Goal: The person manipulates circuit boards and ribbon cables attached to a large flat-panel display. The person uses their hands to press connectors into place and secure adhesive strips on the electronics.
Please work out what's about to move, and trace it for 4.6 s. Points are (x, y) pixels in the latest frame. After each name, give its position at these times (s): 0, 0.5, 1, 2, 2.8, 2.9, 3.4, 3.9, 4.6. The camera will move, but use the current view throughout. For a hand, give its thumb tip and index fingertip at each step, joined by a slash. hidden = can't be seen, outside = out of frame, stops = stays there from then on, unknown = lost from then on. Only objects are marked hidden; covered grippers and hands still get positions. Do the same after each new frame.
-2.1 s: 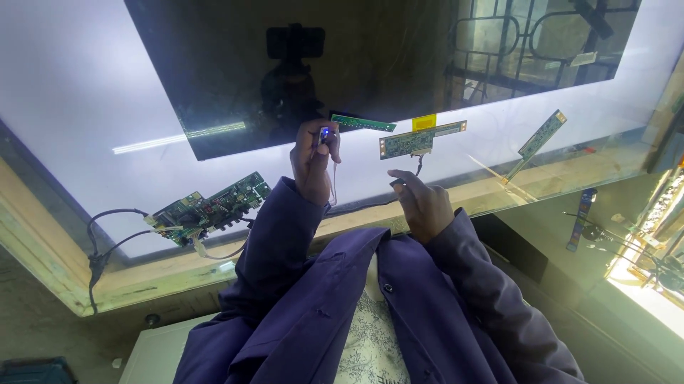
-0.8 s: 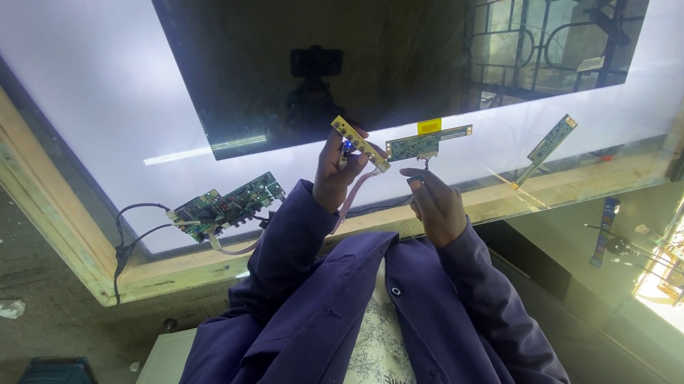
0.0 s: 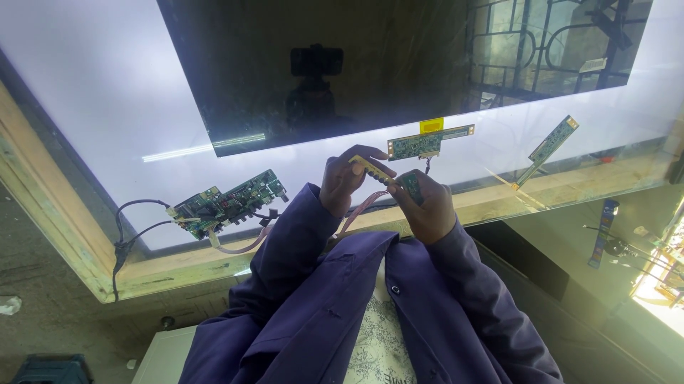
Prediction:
small button board with LED and ribbon cable: (374, 171) (378, 177) (377, 171) (379, 160) (378, 159) (378, 159) (376, 159) (374, 156) (374, 151)
long narrow green circuit strip: (413, 189) (416, 192) (467, 254) (476, 244) (471, 242) (471, 240) (465, 239) (470, 235) (479, 230)
left hand: (359, 161)/(385, 154) (366, 177)/(369, 126) (360, 161)/(362, 144) (373, 160)/(374, 144) (370, 162)/(373, 144) (370, 162)/(373, 144) (370, 161)/(373, 143) (369, 158)/(372, 139) (368, 155)/(370, 137)
right hand: (391, 186)/(398, 191) (395, 191)/(400, 189) (449, 145)/(438, 166) (441, 131)/(434, 150) (434, 126)/(430, 149) (433, 125)/(430, 149) (432, 125)/(428, 150) (428, 123)/(426, 145) (432, 121)/(432, 141)

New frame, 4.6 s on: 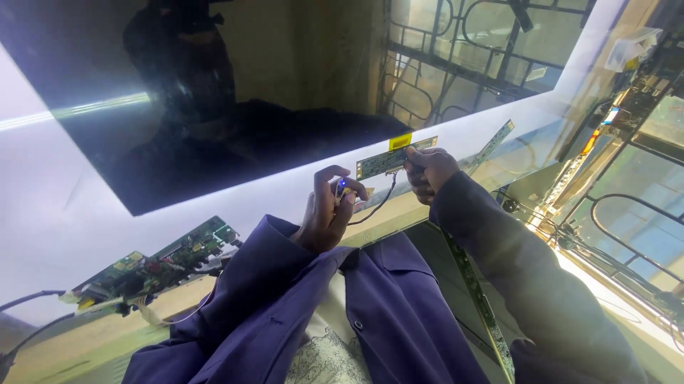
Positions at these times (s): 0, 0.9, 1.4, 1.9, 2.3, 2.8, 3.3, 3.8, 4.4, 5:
long narrow green circuit strip: (465, 267) (463, 244) (461, 237) (455, 235) (459, 235) (461, 236) (458, 236) (459, 238) (460, 235) (464, 235)
right hand: (407, 145)/(409, 169) (405, 140)/(405, 160) (404, 138)/(404, 158) (403, 137)/(403, 158) (404, 137)/(402, 157) (404, 138)/(405, 159) stops

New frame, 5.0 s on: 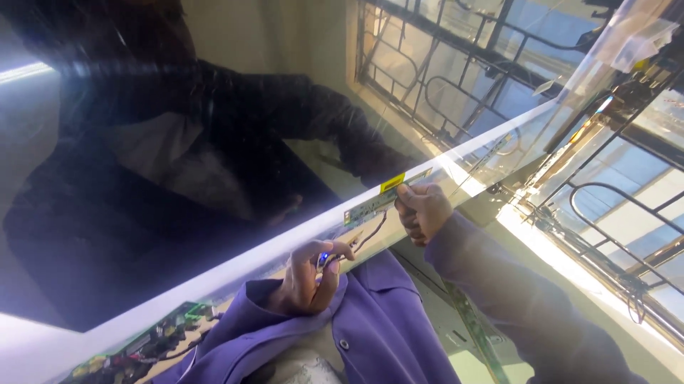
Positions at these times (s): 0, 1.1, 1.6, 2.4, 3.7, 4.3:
small button board with LED and ribbon cable: (340, 253) (340, 254) (339, 257) (343, 266) (363, 289) (367, 291)
long narrow green circuit strip: (465, 306) (462, 304) (467, 305) (466, 325) (399, 303) (401, 304)
left hand: (332, 268)/(330, 251) (332, 267)/(329, 250) (333, 266)/(329, 250) (334, 279)/(329, 258) (361, 306)/(353, 277) (365, 302)/(358, 283)
right hand: (397, 186)/(399, 214) (399, 186)/(405, 215) (399, 186)/(404, 217) (396, 195)/(399, 221) (392, 249)/(378, 257) (395, 251)/(380, 258)

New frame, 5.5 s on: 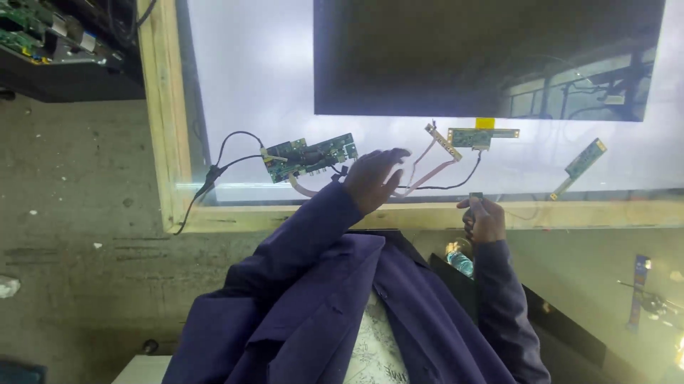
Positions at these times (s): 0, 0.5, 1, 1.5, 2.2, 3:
long narrow green circuit strip: (476, 199) (432, 187) (422, 179) (429, 162) (423, 144) (416, 139)
left hand: (398, 170)/(407, 152) (250, 140)/(246, 128) (264, 139)/(263, 138) (267, 145)/(269, 141) stops
right hand: (475, 197)/(462, 205) (306, 169)/(305, 157) (298, 166)/(294, 158) (289, 165)/(293, 169) (297, 163)/(298, 164) (299, 165)/(300, 170)

